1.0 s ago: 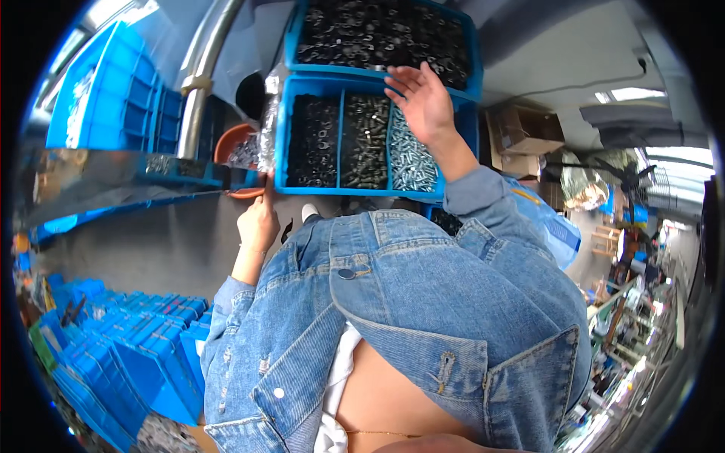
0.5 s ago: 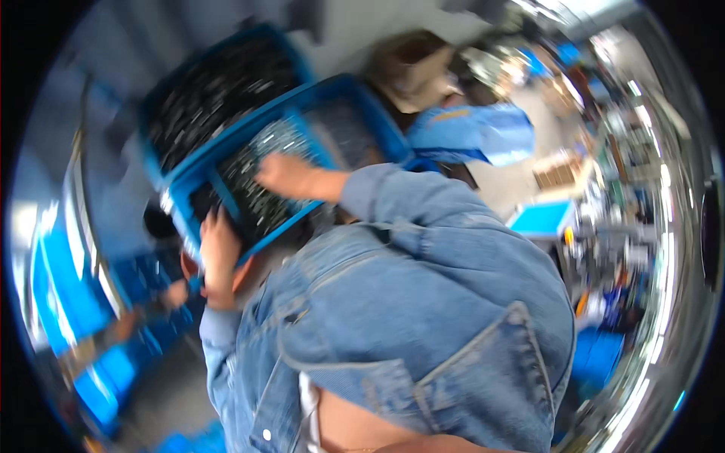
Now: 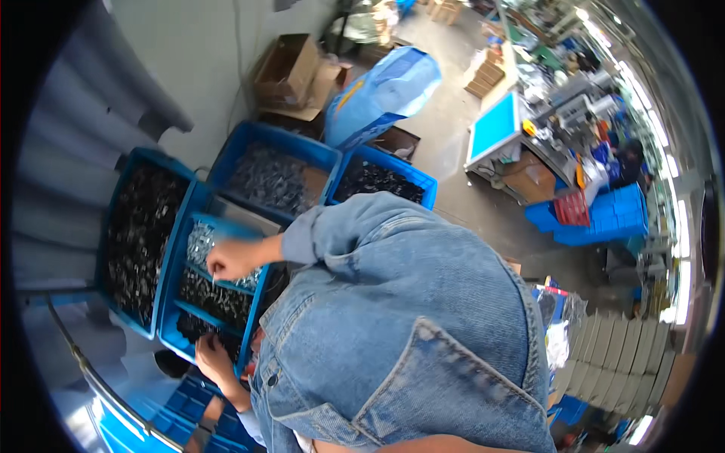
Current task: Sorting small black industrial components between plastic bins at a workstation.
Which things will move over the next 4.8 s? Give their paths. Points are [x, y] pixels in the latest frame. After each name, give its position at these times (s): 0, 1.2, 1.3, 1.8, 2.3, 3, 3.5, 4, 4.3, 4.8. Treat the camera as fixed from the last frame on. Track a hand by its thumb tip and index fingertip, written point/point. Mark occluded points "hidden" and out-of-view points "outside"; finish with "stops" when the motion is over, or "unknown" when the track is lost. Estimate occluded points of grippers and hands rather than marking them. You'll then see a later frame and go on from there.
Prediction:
handful of black clips and metal screws: hidden hidden hidden hidden [209, 261] [187, 298] hidden hidden hidden hidden
left hand: [212, 333]/[210, 332] [209, 299]/[207, 300] [212, 299]/[210, 298] [219, 297]/[215, 300] [204, 298]/[199, 299] [244, 369]/[235, 363] [261, 374]/[231, 370] [192, 427]/[180, 428] unknown
right hand: [218, 279]/[215, 277] [188, 235]/[202, 236] [161, 216]/[176, 219] [159, 231]/[153, 220] [193, 253]/[201, 267] [169, 288]/[173, 303] [140, 320]/[143, 325] [215, 237]/[204, 230] [219, 243]/[208, 245] [218, 235]/[212, 238]

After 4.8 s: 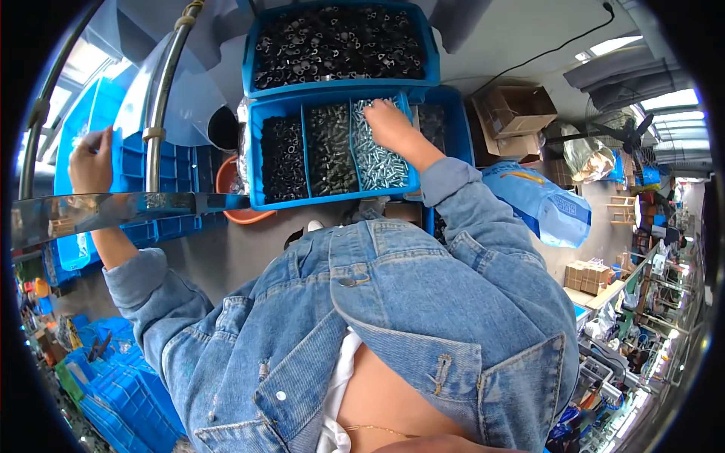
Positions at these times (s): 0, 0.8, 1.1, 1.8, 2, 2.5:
handful of black clips and metal screws: hidden hidden [404, 126] [395, 84] [393, 96] [387, 128]
left hand: [107, 130]/[106, 132] [285, 174]/[285, 170] [283, 168]/[283, 168] [338, 137]/[335, 133] [338, 143]/[332, 139] [353, 154]/[349, 144]
right hand: [378, 124]/[371, 119] [378, 114]/[375, 113] [387, 108]/[386, 116] [380, 58]/[380, 69] [351, 47]/[356, 51] [383, 115]/[379, 120]

